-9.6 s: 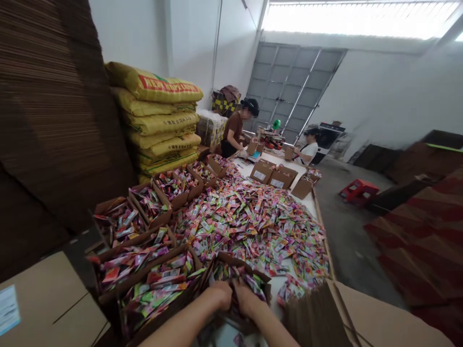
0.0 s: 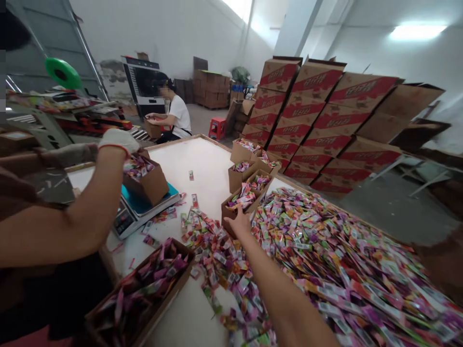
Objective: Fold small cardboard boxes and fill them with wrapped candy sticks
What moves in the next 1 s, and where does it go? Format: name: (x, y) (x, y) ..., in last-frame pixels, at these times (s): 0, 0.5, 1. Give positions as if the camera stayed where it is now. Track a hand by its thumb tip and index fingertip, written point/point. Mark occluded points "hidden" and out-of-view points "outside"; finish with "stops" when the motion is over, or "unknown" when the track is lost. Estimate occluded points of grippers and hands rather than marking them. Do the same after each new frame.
small labeled cardboard box of candy sticks: (240, 209) (258, 226) (231, 212)
right hand: (228, 220)/(238, 210) (261, 244)/(261, 245) (236, 226)/(238, 222)

